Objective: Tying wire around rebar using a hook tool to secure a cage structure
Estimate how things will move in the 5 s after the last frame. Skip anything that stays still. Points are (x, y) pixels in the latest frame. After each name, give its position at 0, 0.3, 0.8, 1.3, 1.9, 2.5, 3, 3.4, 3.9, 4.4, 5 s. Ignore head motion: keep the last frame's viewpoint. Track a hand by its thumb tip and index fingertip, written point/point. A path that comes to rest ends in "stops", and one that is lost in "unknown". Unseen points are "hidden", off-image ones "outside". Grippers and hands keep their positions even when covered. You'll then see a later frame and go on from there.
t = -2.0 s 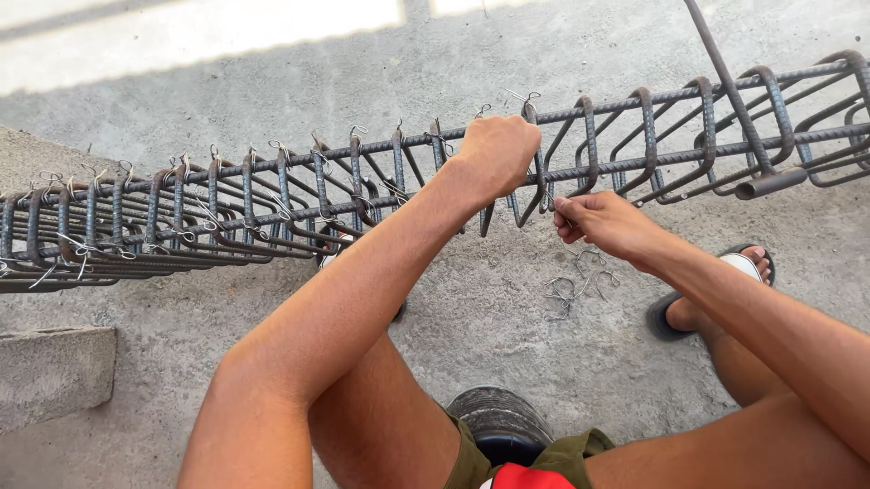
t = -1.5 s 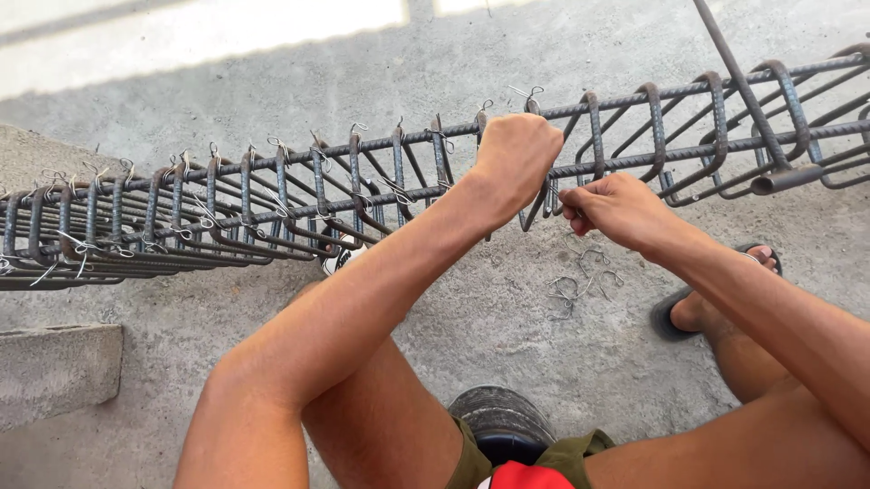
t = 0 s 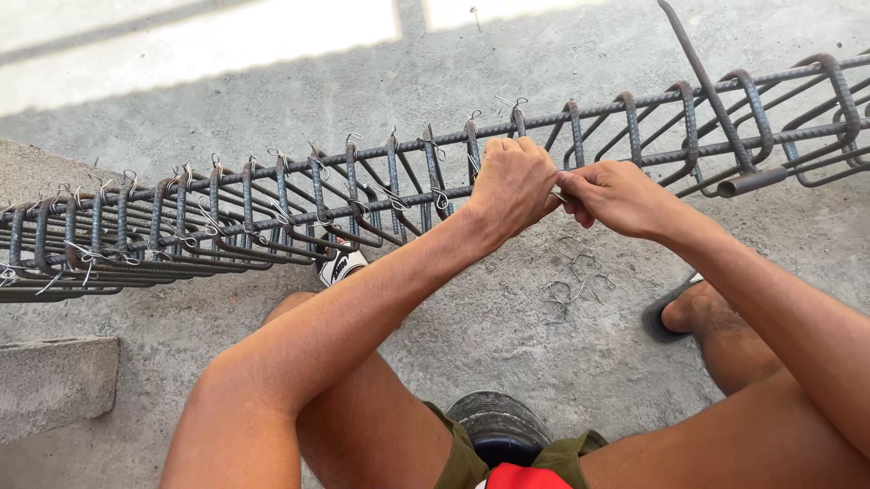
T-handled steel hook tool: (711, 92) (711, 92) (711, 92) (707, 95) (693, 97) (688, 132) (650, 248) (633, 253) (618, 253) (599, 260) (594, 263)
thin folded tie wire: (557, 194) (553, 193) (540, 209) hidden hidden hidden (529, 180) (528, 180) (527, 180) (534, 179) (527, 176)
left hand: (554, 188)/(522, 165) (547, 194)/(518, 170) (546, 171)/(522, 182) (509, 159)/(513, 155) (501, 170)/(501, 177) (515, 172)/(505, 171) (541, 173)/(509, 172) (546, 177)/(518, 179) (550, 176)/(521, 178) (548, 173)/(524, 174) (545, 168)/(519, 171)
right hand: (562, 181)/(573, 221) (564, 182)/(577, 223) (604, 160)/(610, 204) (732, 133)/(759, 126) (724, 152)/(737, 141) (720, 175)/(746, 183) (726, 307)/(741, 274) (713, 320)/(719, 301) (707, 322)/(706, 320) (650, 340)/(682, 343) (654, 354)/(659, 308)

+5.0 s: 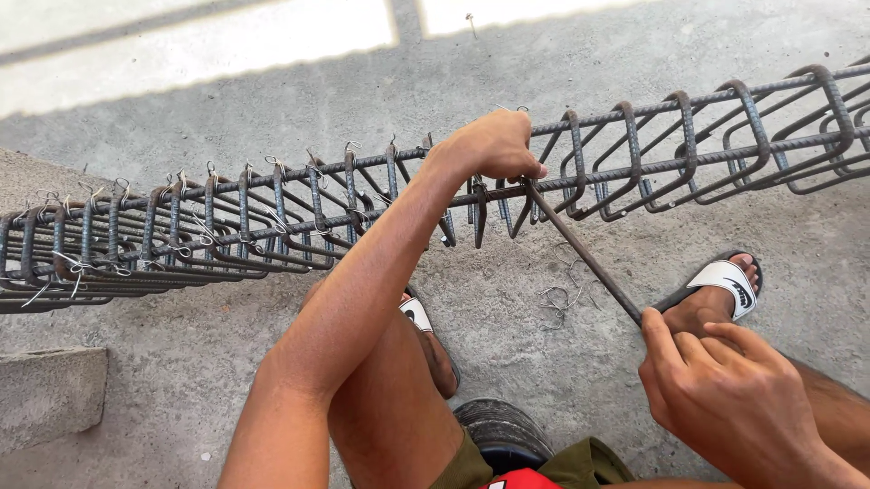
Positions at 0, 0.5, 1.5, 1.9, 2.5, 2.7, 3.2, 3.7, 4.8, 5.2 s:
T-handled steel hook tool: (595, 266) (606, 276) (591, 292) (568, 296) (563, 289) (588, 303) (597, 315) (646, 326) (572, 136) (577, 132)
thin folded tie wire: (525, 181) (531, 183) (543, 185) (543, 188) (536, 189) (536, 189) hidden hidden (549, 183) (551, 184)
left hand: (542, 173)/(517, 176) (542, 175)/(519, 185) (549, 175)/(532, 193) (540, 174)/(523, 188) (514, 173)/(512, 192) (540, 148)/(514, 182) (547, 184)/(534, 181) (546, 184)/(522, 184) (540, 220)/(529, 182) (543, 219)/(534, 180)
right hand: (655, 357)/(658, 310) (664, 356)/(659, 321) (617, 374)/(625, 346) (582, 371)/(572, 350) (592, 377)/(581, 356) (625, 381)/(622, 362) (639, 397)/(634, 381) (697, 421)/(690, 397) (614, 171)/(592, 160) (621, 169)/(598, 157)

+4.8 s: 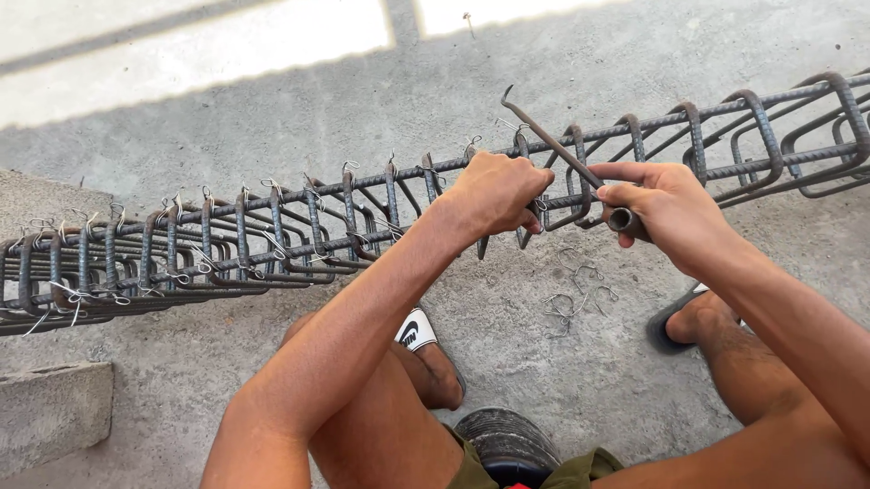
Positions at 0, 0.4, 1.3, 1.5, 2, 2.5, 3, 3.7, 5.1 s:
T-handled steel hook tool: (564, 153) (570, 150) (574, 149) (574, 148) (579, 142) (513, 216) (526, 233) (700, 136) (667, 140)
left hand: (535, 236)/(523, 197) (538, 234)/(528, 194) (538, 232)/(524, 186) (533, 176)/(505, 151) (464, 111)/(453, 116) (412, 88)/(406, 97) (418, 87)/(413, 96) (506, 331)/(504, 333) (604, 307)/(597, 320)
right hand: (607, 190)/(585, 177) (614, 188)/(591, 174) (618, 191)/(599, 174) (617, 191)/(603, 170) (616, 191)/(603, 167) (558, 284)/(550, 259) (572, 293)/(561, 275) (734, 234)/(735, 208) (681, 208)/(685, 183)

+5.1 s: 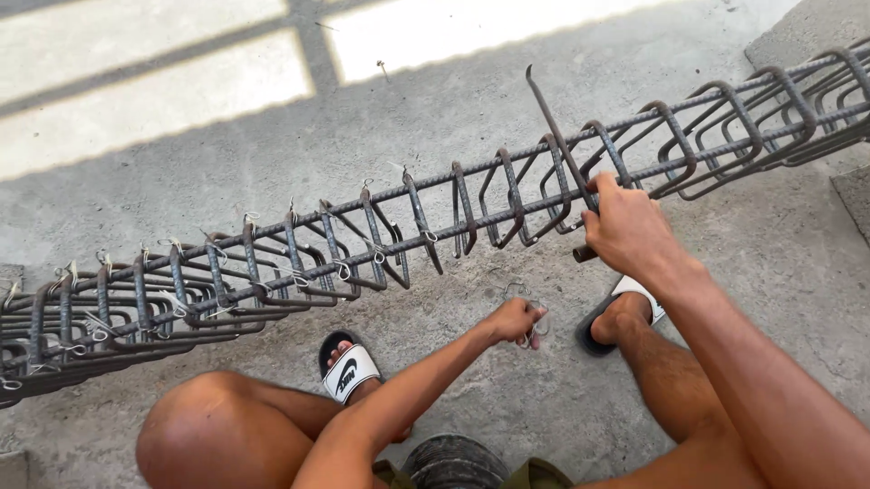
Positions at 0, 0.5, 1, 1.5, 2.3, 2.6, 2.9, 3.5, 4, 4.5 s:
T-handled steel hook tool: (567, 156) (571, 147) (572, 147) (575, 145) (581, 137) (576, 132) (579, 132) (577, 152) (567, 143) (567, 143)
thin folded tie wire: hidden hidden hidden hidden (486, 253) (486, 253) (505, 277) (498, 268) (484, 249) hidden
left hand: (543, 314)/(538, 328) (532, 328)/(531, 330) (512, 329)/(512, 329) (502, 321)/(497, 334) (489, 284)/(474, 261) (493, 281)/(484, 264) (505, 289)/(503, 279) (538, 353)/(535, 361) (491, 225)/(495, 265) (493, 250)/(512, 276)
right hand: (588, 216)/(588, 193) (589, 207)/(597, 184) (592, 213)/(600, 182) (588, 214)/(603, 181) (585, 213)/(605, 177) (578, 215)/(603, 179) (583, 218)/(605, 183) (584, 188)/(596, 151) (512, 251)/(498, 222) (517, 265)/(505, 252)

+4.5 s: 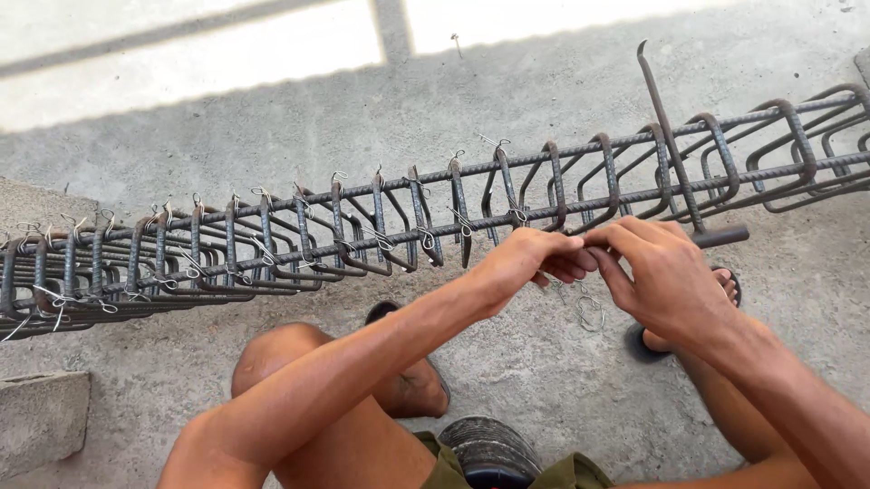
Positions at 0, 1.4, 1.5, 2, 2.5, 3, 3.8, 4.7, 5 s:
thin folded tie wire: hidden (588, 260) (587, 261) (590, 282) (596, 309) (584, 267) (579, 302) (587, 248) (581, 256)
left hand: (577, 239)/(590, 267) (574, 264)/(578, 298) (571, 267)/(577, 304) (572, 281)/(556, 309) (575, 313)/(556, 327) (567, 265)/(563, 297) (569, 307)/(552, 327) (580, 240)/(570, 281) (576, 255)/(541, 285)
right hand: (599, 257)/(588, 243) (621, 262)/(615, 262) (624, 265)/(614, 261) (602, 286)/(582, 315) (611, 318)/(597, 351) (591, 273)/(594, 272) (588, 293)/(610, 291) (625, 265)/(593, 241) (618, 272)/(595, 270)

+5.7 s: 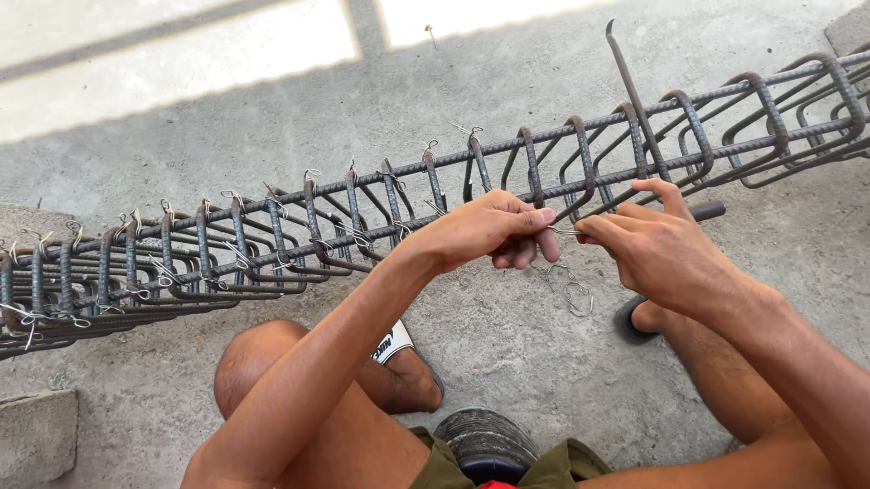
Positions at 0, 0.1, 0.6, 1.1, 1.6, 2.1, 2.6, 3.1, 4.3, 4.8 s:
thin folded tie wire: (563, 230) (567, 229) (561, 238) (560, 243) (556, 231) (560, 235) (562, 244) (562, 251) (554, 249) (562, 203)
left hand: (555, 215)/(550, 263) (560, 212)/(549, 264) (550, 225)/(506, 260) (550, 228)/(513, 260) (557, 222)/(527, 266) (550, 210)/(525, 255) (554, 217)/(502, 242) (553, 229)/(499, 245) (548, 232)/(511, 265) (558, 175)/(526, 224)
right hand: (606, 243)/(584, 234) (609, 244)/(585, 232) (626, 244)/(586, 242) (584, 253)/(592, 252) (570, 229)/(602, 246) (578, 247)/(583, 279) (587, 269)/(598, 298) (584, 273)/(577, 300) (572, 253)/(583, 299) (590, 214)/(572, 225)

